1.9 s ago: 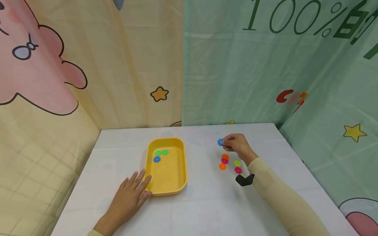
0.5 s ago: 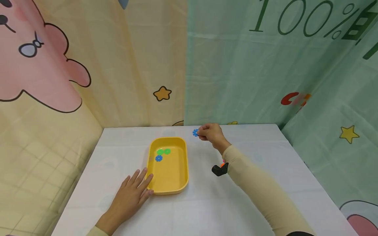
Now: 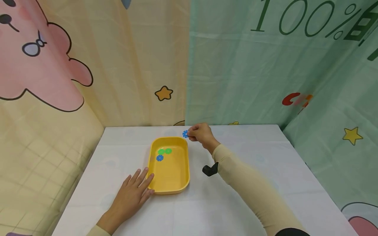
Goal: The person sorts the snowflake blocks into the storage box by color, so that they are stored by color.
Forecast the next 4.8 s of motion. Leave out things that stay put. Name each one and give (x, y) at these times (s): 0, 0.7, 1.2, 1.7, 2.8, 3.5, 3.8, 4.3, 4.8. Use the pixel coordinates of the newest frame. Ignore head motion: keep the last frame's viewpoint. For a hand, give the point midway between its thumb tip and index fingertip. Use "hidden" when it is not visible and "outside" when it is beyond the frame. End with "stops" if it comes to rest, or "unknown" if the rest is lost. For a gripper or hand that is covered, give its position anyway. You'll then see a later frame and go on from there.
blue snowflake block: (185, 134) (172, 142) (167, 152) (167, 155) (166, 158) stops
right hand: (186, 133) (172, 141) (167, 150) (167, 154) (169, 157) (166, 150) (179, 141) (212, 141) (232, 141)

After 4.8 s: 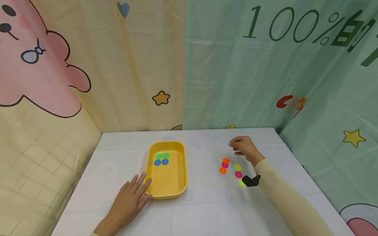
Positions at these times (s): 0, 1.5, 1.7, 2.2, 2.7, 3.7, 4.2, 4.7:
yellow snowflake block: (237, 168) (237, 168) (237, 168) (238, 169) (237, 167) (228, 152) (217, 145) (201, 143)
right hand: (229, 143) (235, 167) (234, 167) (234, 168) (234, 167) (229, 150) (218, 143) (203, 141)

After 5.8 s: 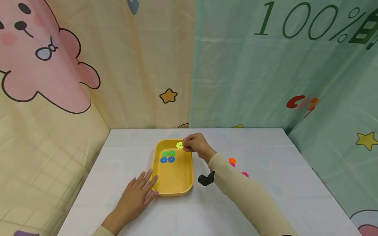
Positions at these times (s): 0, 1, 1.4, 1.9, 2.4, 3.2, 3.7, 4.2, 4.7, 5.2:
yellow snowflake block: (180, 146) (165, 163) (163, 166) stops
right hand: (180, 144) (165, 162) (164, 165) (164, 165) (164, 163) (178, 145) (195, 138) (219, 139) (239, 146) (252, 157)

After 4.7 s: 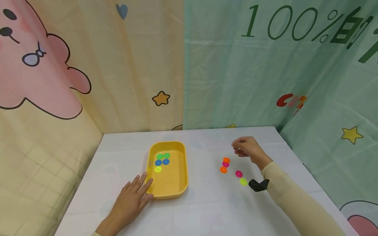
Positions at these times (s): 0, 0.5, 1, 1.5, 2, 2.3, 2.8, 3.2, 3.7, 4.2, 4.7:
right hand: (232, 145) (245, 156) (248, 170) (246, 176) (244, 179) (243, 181) (242, 183) (242, 184) (242, 184) (242, 184) (241, 178)

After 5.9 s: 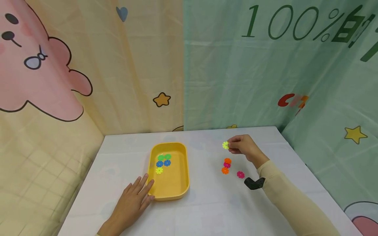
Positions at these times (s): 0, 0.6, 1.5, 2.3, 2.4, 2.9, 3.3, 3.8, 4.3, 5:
yellow snowflake block: (226, 145) (209, 134) (184, 139) (168, 156) (168, 159) (167, 169) stops
right hand: (226, 144) (211, 133) (183, 138) (168, 156) (168, 159) (170, 168) (171, 168) (167, 164) (172, 151) (205, 145)

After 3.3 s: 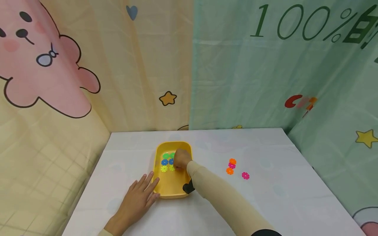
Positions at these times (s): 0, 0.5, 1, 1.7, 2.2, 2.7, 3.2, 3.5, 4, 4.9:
orange snowflake block: (233, 161) (233, 161) (233, 161) (233, 161) (233, 161) (233, 161) (233, 161) (233, 161) (232, 161) (223, 155)
right hand: (176, 167) (173, 163) (178, 150) (211, 145) (228, 148) (237, 154) (235, 157) (232, 160) (230, 163) (223, 153)

